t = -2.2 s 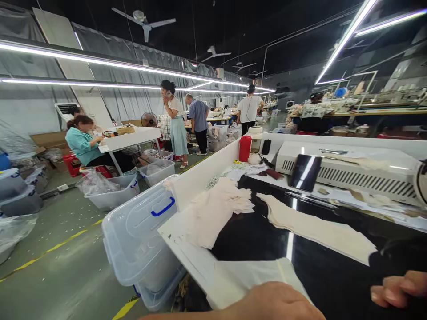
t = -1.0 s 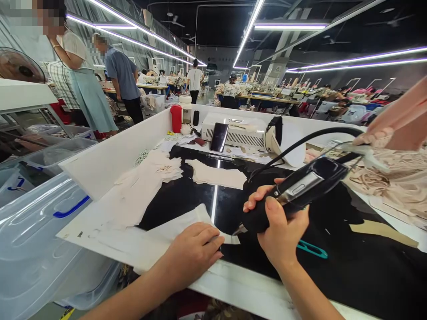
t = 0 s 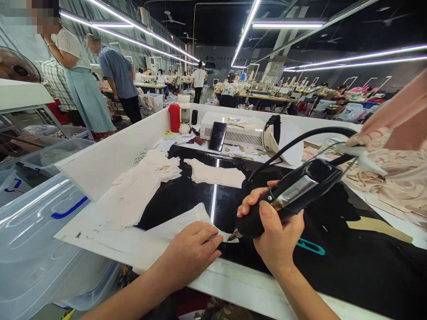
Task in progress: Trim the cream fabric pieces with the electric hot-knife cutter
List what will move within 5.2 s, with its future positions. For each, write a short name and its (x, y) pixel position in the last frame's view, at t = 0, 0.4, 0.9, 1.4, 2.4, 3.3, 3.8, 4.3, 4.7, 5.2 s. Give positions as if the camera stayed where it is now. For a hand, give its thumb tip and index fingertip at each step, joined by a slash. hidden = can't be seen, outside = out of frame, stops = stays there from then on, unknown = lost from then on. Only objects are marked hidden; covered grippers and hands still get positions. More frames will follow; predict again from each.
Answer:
black electric hot-knife cutter: (291, 194) (304, 197) (301, 188) (291, 178) (268, 181) (268, 181) (270, 182) (269, 188) (269, 189) (271, 187)
cream fabric piece with a seam: (185, 229) (186, 230) (193, 224) (205, 235) (194, 247) (193, 248) stops
left hand: (223, 249)/(224, 240) (223, 249)/(224, 240) (212, 242)/(215, 235) (206, 246)/(207, 254) (211, 241)/(221, 225) (208, 238)/(217, 228) (209, 240)/(218, 228) (209, 241)/(221, 227) (209, 241)/(225, 225) (209, 238)/(222, 222)
right hand: (256, 198)/(269, 188) (268, 199)/(281, 188) (267, 191)/(280, 181) (261, 178)/(272, 177) (244, 183)/(254, 180) (243, 181)/(255, 179) (243, 185)/(253, 181) (240, 192)/(251, 184) (238, 192)/(248, 184) (240, 192)/(251, 185)

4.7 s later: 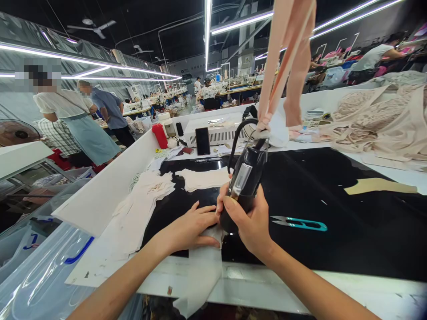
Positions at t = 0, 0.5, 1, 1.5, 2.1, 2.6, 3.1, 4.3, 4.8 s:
black electric hot-knife cutter: (246, 183) (247, 181) (250, 172) (254, 179) (266, 184) (266, 187) (238, 169) (232, 167) (234, 170)
cream fabric piece with a seam: (204, 264) (204, 262) (206, 260) (199, 252) (204, 255) (206, 254) stops
left hand: (218, 248)/(230, 227) (217, 245)/(225, 225) (204, 247)/(214, 251) (193, 232)/(210, 233) (203, 226)/(212, 224) (203, 229)/(212, 226) stops
right hand: (218, 194)/(228, 183) (220, 193)/(231, 183) (219, 186)/(238, 179) (223, 191)/(240, 182) (233, 196)/(248, 183) (234, 197)/(248, 185) (214, 178)/(229, 166) (208, 176)/(223, 167) (210, 178)/(224, 169)

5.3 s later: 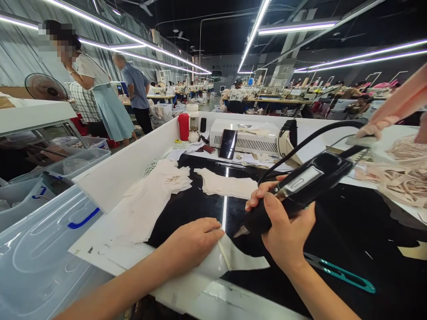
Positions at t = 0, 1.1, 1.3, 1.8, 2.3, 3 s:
black electric hot-knife cutter: (299, 189) (287, 193) (289, 194) (296, 199) (343, 215) (333, 211)
cream fabric piece with a seam: (211, 261) (214, 261) (215, 261) (214, 259) (216, 250) (210, 245)
left hand: (215, 237)/(223, 236) (220, 249)/(229, 250) (220, 250)/(230, 251) (218, 249)/(229, 250) (232, 258)/(241, 258) (233, 264)/(244, 260)
right hand: (260, 190)/(277, 183) (248, 195)/(266, 194) (252, 194)/(269, 191) (256, 199)/(274, 198) (292, 212)/(312, 203) (279, 208)/(302, 205)

